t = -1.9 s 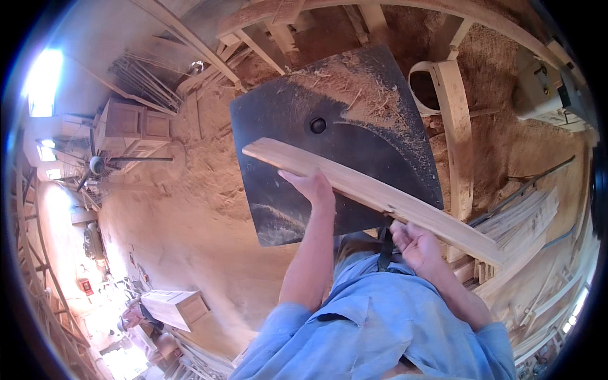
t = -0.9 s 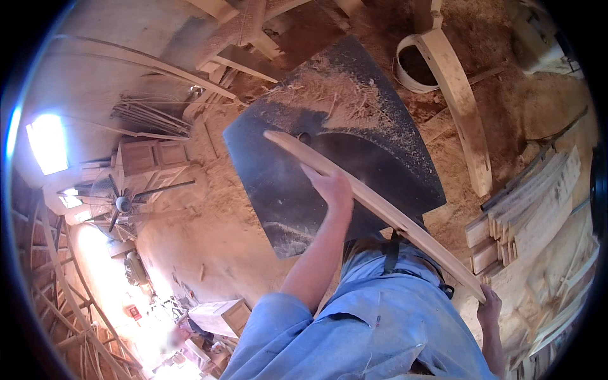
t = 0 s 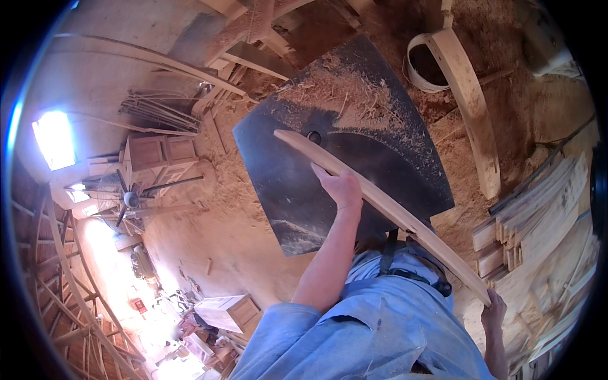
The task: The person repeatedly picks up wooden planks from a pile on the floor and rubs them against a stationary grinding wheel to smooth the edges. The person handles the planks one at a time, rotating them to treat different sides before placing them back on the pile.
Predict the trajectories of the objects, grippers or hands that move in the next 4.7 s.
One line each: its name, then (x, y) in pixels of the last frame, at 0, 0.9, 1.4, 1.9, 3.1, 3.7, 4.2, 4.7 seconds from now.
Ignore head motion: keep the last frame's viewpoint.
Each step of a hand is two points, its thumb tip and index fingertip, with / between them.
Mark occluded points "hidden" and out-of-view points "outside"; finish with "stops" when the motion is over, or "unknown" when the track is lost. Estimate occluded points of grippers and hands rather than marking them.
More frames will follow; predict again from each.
wooden plank with a knot on its edge: (389, 209) (323, 156) (274, 132) (243, 168) (311, 260) (422, 310) (475, 355) (488, 379)
left hand: (343, 168)/(313, 160) (260, 120)/(245, 111) (221, 125)/(215, 125) (202, 206)/(200, 207) (265, 217)/(265, 211) (420, 264)/(427, 252) (491, 324)/(491, 325) (483, 369)/(485, 359)
right hand: (489, 301)/(489, 291) (445, 242)/(443, 231) (393, 178)/(384, 164) (312, 160)/(305, 153) (384, 294)/(387, 287) (403, 355)/(410, 349) (388, 377)/(395, 371) (427, 372)/(427, 372)

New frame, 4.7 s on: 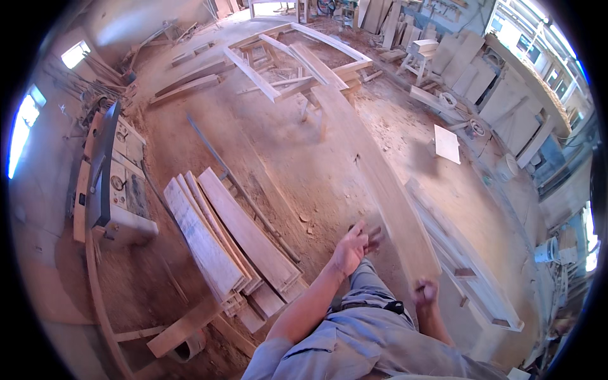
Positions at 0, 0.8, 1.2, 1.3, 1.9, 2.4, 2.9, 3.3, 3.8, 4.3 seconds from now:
wooden plank with a knot on its edge: (382, 180) (329, 67) (317, 71) (317, 71) (317, 71) (317, 71) (317, 71) (317, 71) hidden hidden
wide wooden plank with dark stains: (201, 237) (201, 237) (201, 237) (201, 237) (200, 235) (221, 243) (279, 293) (286, 317) outside outside
left hand: (360, 236)/(360, 222) (309, 294)/(306, 294) (323, 279)/(322, 286) (311, 279)/(313, 287) (244, 269)/(223, 276) (286, 273)/(263, 282) (343, 328)/(340, 316) (288, 330)/(288, 325) outside outside
right hand: (421, 280)/(423, 278) (354, 97)/(355, 96) (350, 185)/(352, 188) (375, 216)/(377, 218) (394, 238)/(392, 235) (287, 259)/(284, 252) (336, 295)/(342, 294) (365, 302)/(372, 297) (341, 354)/(316, 357) (307, 366)/(292, 370)

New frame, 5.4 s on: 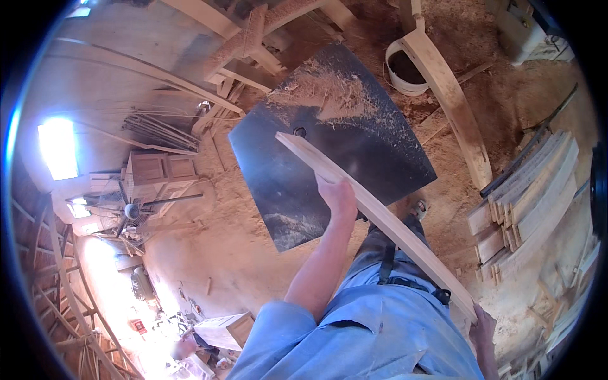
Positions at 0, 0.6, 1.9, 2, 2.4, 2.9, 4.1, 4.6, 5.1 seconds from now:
wide wooden plank with dark stains: (378, 214) (381, 210) (311, 152) (303, 147) (279, 143) (261, 185) (378, 76) (365, 176) (308, 149)
left hand: (341, 176)/(322, 159) (337, 170)/(319, 154) (250, 126)/(246, 122) (244, 124)/(243, 121) (214, 135)/(214, 135) (198, 219)/(197, 218) (316, 117)/(295, 73) (299, 188)/(281, 190) (248, 126)/(234, 129)
right hand: (474, 322)/(475, 305) (483, 312)/(482, 294) (443, 226)/(437, 211) (436, 216)/(429, 200) (380, 159)/(367, 147) (297, 145)/(288, 141) (517, 43)/(499, 14) (439, 187)/(444, 182) (409, 216)/(401, 192)

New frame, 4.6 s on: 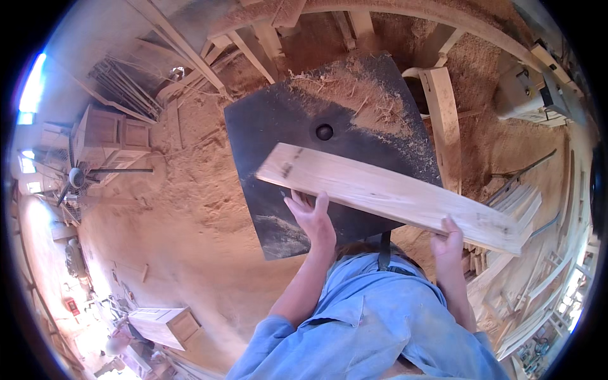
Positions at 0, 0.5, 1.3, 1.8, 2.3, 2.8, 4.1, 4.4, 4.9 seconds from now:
wide wooden plank with dark stains: (389, 195) (342, 156) (369, 198) (384, 232) (383, 227) (371, 200) (294, 128) (272, 125) (236, 162)
left hand: (323, 195)/(289, 191) (259, 105)/(236, 104) (316, 134)/(289, 112) (372, 187)/(335, 169) (364, 179)/(329, 159) (327, 145)/(297, 124) (210, 98)/(203, 95) (181, 117)/(177, 117) (149, 199)/(150, 200)
right hand: (447, 216)/(446, 211) (434, 240)/(433, 218) (458, 293)/(459, 282) (460, 323)/(464, 314) (461, 317)/(465, 308) (460, 292)/(463, 284) (416, 191)/(410, 176) (388, 162)/(380, 147) (315, 148)/(307, 141)

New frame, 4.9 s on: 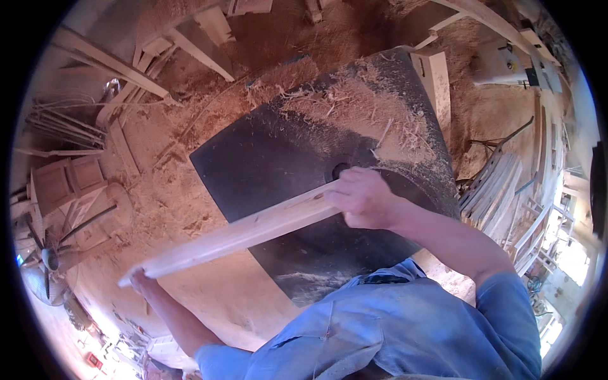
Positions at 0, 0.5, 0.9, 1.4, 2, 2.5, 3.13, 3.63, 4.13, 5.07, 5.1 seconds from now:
wide wooden plank with dark stains: (242, 233) (275, 281) (359, 299) (423, 299) (458, 302) (461, 325) (496, 296) (513, 283) stops
narrow wooden plank with dark-streaked edges: (496, 198) (496, 198) (496, 198) (496, 198) (496, 198) (496, 198) (496, 198) (496, 198) (501, 193) (483, 278) (482, 279)
left hand: (137, 263)/(138, 262) (190, 268)/(186, 263) (237, 277)/(224, 262) (436, 281)/(433, 245) (481, 291)/(484, 284) (480, 313)/(478, 312) (478, 292)/(478, 288) (458, 276)/(456, 272) (474, 232)/(477, 217) (462, 325)/(462, 316) (459, 327)/(460, 318)
right hand: (347, 206)/(339, 201) (345, 239)/(344, 238) (420, 283)/(420, 277) (416, 333)/(432, 322) (407, 350)/(407, 348) (416, 357)/(414, 353) (481, 312)/(481, 310) (459, 301)/(458, 298) (440, 328)/(438, 326) (467, 313)/(467, 304) (466, 315)/(466, 306)

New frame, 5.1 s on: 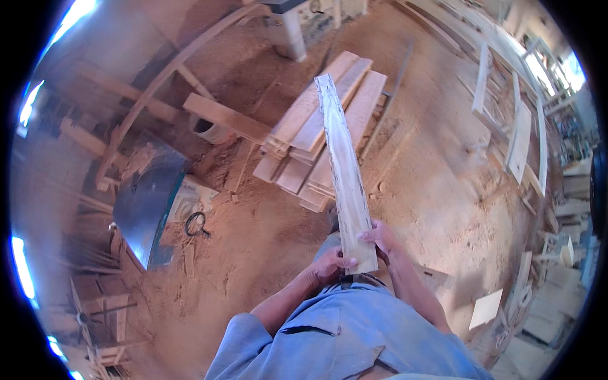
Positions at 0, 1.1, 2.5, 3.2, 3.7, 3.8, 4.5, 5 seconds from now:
narrow wooden plank with dark-streaked edges: (345, 173) (174, 198) (190, 203) (177, 201) (153, 195) (148, 194) (128, 211) (121, 250)
left hand: (355, 261)/(364, 249) (160, 215)/(164, 217) (161, 189)/(153, 198) (152, 189)/(144, 197) (133, 194)/(128, 193) (130, 192)/(126, 194) (113, 234)/(113, 235) (123, 304)/(124, 304)
right hand: (360, 235)/(353, 223) (203, 216)/(199, 205) (290, 193)/(279, 185) (259, 185)/(250, 181) (201, 178)/(196, 173) (190, 177)/(185, 172) (142, 181)/(136, 179) (137, 216)/(131, 217)

